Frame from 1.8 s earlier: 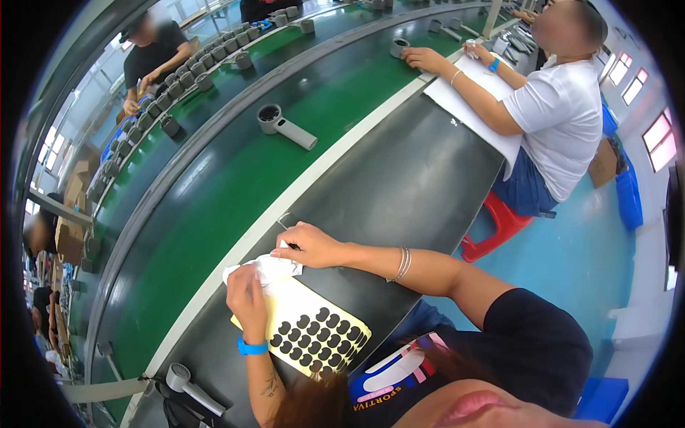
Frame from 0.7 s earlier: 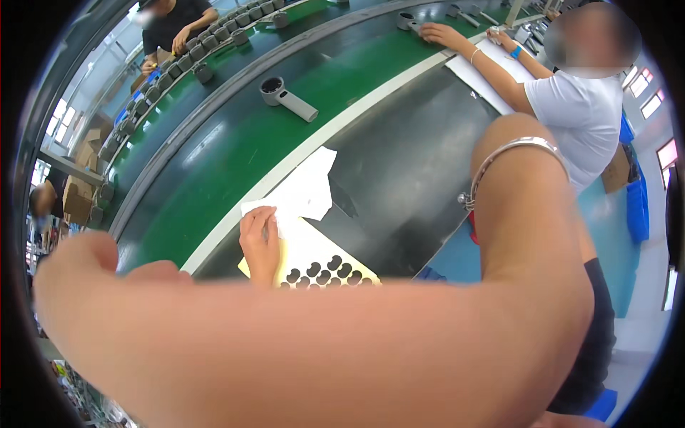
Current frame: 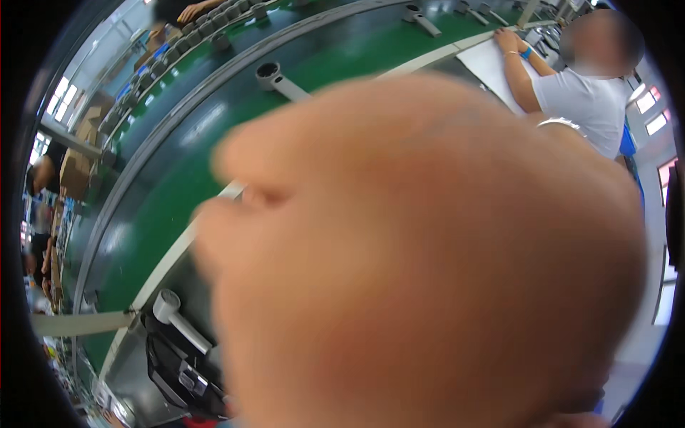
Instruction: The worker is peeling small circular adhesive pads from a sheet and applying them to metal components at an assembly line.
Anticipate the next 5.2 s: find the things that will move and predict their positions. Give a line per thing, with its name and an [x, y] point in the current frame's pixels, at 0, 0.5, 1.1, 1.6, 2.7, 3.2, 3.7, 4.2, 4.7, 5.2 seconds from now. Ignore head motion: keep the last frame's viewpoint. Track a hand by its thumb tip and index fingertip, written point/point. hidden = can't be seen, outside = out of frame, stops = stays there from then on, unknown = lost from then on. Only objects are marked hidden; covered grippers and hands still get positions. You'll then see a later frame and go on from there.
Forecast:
grey hair dryer housing: [280, 82] [280, 82] [280, 82] [280, 82] [290, 154] [334, 222] [340, 233] [353, 223] [344, 229] [346, 229]
black adhesive pad: [335, 240] [335, 240] hidden hidden hidden [305, 162] [333, 147] [389, 181] [385, 249] [388, 254]
left hand: [277, 191]/[278, 188] [281, 177]/[280, 174] [277, 177]/[279, 177] [278, 179]/[279, 181] [277, 185]/[275, 181] [326, 223]/[320, 187] [354, 238]/[349, 200] [359, 244]/[345, 207] [375, 275]/[359, 239] [382, 280]/[371, 241]
right hand: [379, 261]/[369, 253] [330, 224]/[324, 220] [308, 238]/[305, 233] [308, 240]/[308, 235] [280, 133]/[295, 59] [337, 232]/[353, 170] [364, 197]/[364, 137] [398, 192]/[399, 177] [396, 249]/[393, 214] [400, 250]/[400, 215]

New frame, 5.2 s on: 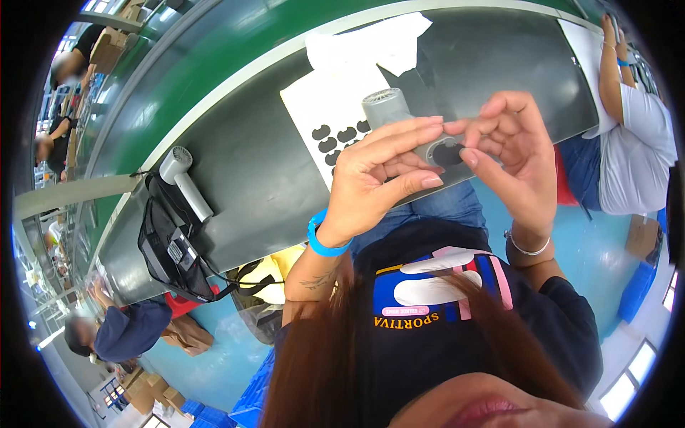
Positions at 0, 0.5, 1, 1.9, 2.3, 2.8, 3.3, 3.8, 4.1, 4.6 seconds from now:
grey hair dryer housing: [399, 121] [399, 117] [398, 115] [402, 114] [405, 118] [415, 111] [338, 3] outside [192, 45] [192, 45]
black adhesive pad: [447, 154] [445, 157] [443, 158] [446, 158] [451, 161] [434, 161] [328, 85] hidden hidden hidden
white cloth: [369, 46] [369, 46] [369, 46] [369, 46] [369, 46] [369, 46] [388, 40] [369, 47] stops
left hand: [432, 182]/[436, 129] [427, 175]/[436, 130] [426, 173]/[436, 130] [431, 177]/[439, 134] [438, 177]/[442, 138] [423, 173]/[430, 133] [347, 80]/[353, 65] [296, 4]/outside outside outside
right hand: [468, 152]/[482, 110] [464, 153]/[477, 110] [462, 155]/[476, 109] [465, 159]/[478, 116] [471, 159]/[483, 114] [465, 152]/[482, 97] [410, 48]/[416, 34] [414, 39]/[416, 33] [412, 40]/[414, 34] [410, 48]/[409, 41]

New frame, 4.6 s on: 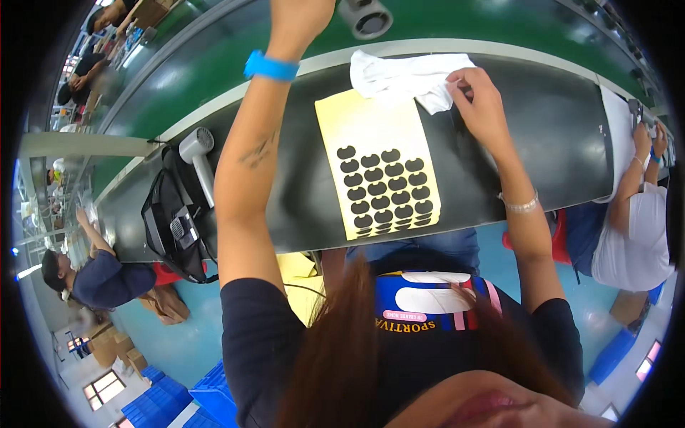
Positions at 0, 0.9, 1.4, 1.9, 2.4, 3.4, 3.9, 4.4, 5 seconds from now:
grey hair dryer housing: [364, 15] [355, 108] [384, 144] [369, 135] [367, 134] [367, 136] [368, 137] [370, 139] [356, 67]
black adhesive pad: [414, 165] [415, 159] [435, 154] [399, 164] [398, 170] [400, 172] [404, 176] [407, 178] [334, 93]
left hand: outside [369, 112]/[355, 79] [385, 156]/[381, 128] [385, 177]/[391, 141] [392, 191]/[393, 145] unknown
right hand: [451, 90]/[451, 82] [407, 152]/[409, 143] [446, 153]/[463, 130] [416, 164]/[435, 139] [417, 167]/[435, 138] [417, 170]/[435, 138] [429, 174]/[443, 134] [431, 173]/[449, 129] [418, 89]/[431, 69]

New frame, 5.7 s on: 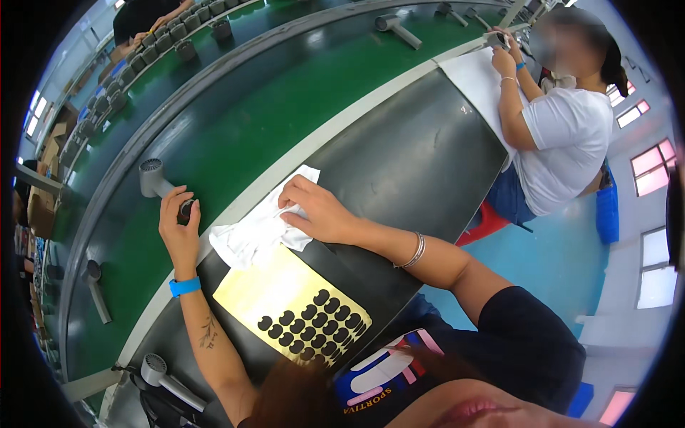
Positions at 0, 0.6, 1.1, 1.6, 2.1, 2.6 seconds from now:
grey hair dryer housing: [163, 187] [157, 186] [164, 182] [155, 188] [153, 190] [136, 204]
left hand: [192, 203]/[189, 195] [183, 200]/[185, 192] [193, 203]/[195, 196] [182, 201]/[182, 194] [188, 202]/[186, 197] [188, 215]/[170, 191]

